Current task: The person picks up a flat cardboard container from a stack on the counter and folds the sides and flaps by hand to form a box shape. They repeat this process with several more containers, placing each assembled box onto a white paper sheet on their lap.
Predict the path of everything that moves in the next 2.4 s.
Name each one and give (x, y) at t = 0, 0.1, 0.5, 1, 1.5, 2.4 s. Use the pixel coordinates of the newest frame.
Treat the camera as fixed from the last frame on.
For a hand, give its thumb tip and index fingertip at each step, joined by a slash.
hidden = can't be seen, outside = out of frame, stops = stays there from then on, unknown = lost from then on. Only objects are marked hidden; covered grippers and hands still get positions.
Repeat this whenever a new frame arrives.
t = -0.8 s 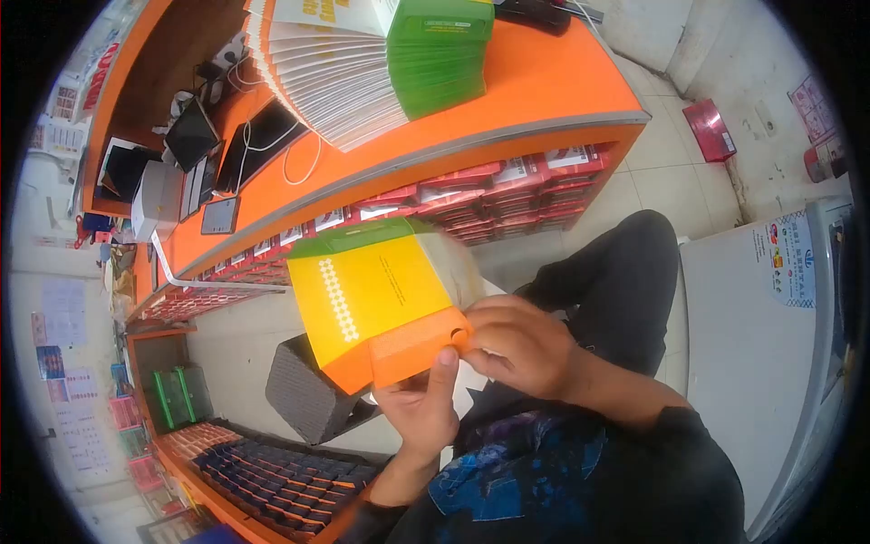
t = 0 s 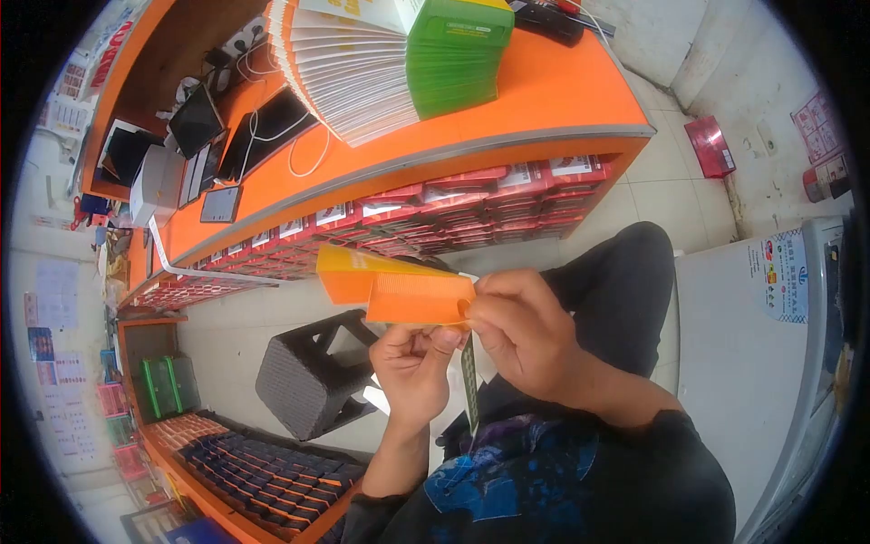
yellow, orange and green cardboard container: (401, 288) (403, 289) (397, 286) (398, 304) (396, 306) (387, 268)
left hand: (455, 328)/(447, 307) (455, 329)/(447, 310) (449, 326)/(442, 306) (429, 356)/(419, 308) (393, 324)/(386, 305) (430, 316)/(422, 300)
right hand: (476, 322)/(473, 305) (476, 321)/(474, 303) (467, 332)/(466, 320) (463, 347)/(464, 331) (457, 323)/(444, 313) (441, 315)/(434, 307)

